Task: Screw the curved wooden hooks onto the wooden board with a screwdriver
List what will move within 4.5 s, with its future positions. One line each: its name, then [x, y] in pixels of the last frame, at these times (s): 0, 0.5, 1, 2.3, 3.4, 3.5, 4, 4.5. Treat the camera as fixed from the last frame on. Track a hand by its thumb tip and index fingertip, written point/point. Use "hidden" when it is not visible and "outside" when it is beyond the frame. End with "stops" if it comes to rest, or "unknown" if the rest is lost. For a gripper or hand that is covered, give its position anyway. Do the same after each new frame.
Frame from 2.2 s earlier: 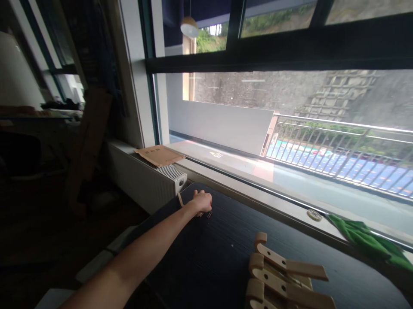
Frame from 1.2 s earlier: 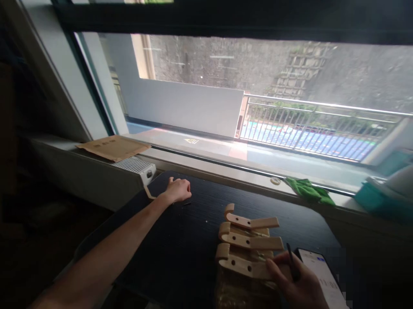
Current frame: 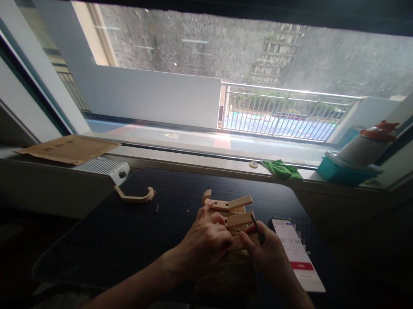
black-handled screwdriver: [257, 228] [258, 229] [257, 229] [240, 241] hidden hidden [230, 237] [228, 236]
right hand: [243, 233]/[247, 238] [243, 233]/[246, 238] [242, 233]/[246, 239] [252, 246]/[244, 252] unknown

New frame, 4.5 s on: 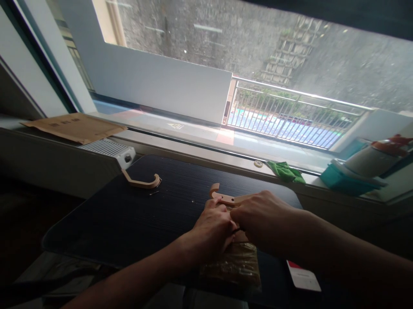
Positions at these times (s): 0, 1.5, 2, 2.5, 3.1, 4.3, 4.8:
black-handled screwdriver: [239, 228] [238, 228] [239, 226] [239, 226] [238, 227] [246, 223] [245, 223]
right hand: [239, 222]/[233, 232] [240, 224]/[240, 230] [243, 223]/[242, 231] unknown

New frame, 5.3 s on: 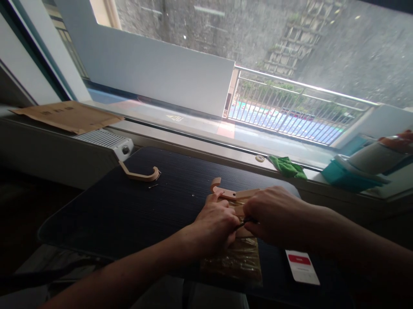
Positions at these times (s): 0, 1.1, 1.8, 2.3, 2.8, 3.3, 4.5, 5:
right hand: [252, 223]/[251, 228] [248, 219]/[249, 227] [250, 219]/[254, 226] [250, 217]/[252, 226] [247, 220]/[247, 226] [254, 215]/[248, 224] unknown

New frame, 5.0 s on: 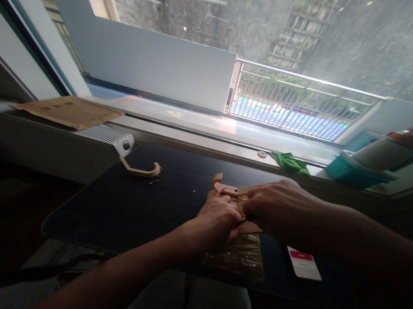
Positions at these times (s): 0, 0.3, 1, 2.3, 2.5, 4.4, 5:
right hand: [255, 217]/[253, 227] [253, 217]/[252, 224] [254, 219]/[252, 224] [256, 219]/[252, 226] [251, 217]/[253, 225] [256, 212]/[260, 224] [246, 218]/[245, 225]

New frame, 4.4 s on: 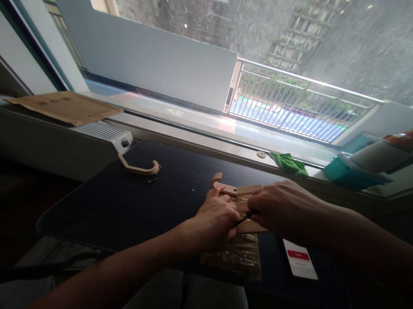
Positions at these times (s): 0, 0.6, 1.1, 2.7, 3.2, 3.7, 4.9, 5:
black-handled screwdriver: [249, 214] [241, 217] hidden [251, 212] [246, 216] [243, 214] [240, 223] [240, 222]
right hand: [256, 211]/[259, 223] [245, 217]/[244, 224] unknown

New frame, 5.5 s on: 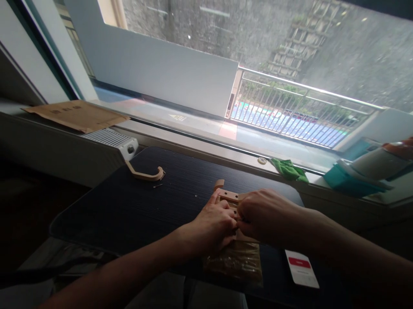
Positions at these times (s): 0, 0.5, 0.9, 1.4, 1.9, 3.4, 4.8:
black-handled screwdriver: [239, 225] [243, 226] [245, 226] [245, 225] [254, 221] [241, 225] [244, 224]
right hand: [241, 221]/[249, 228] [244, 223]/[247, 231] [249, 222]/[252, 232] [247, 222]/[251, 231] [249, 221]/[252, 226] [245, 224]/[240, 231] [242, 225]/[241, 231]

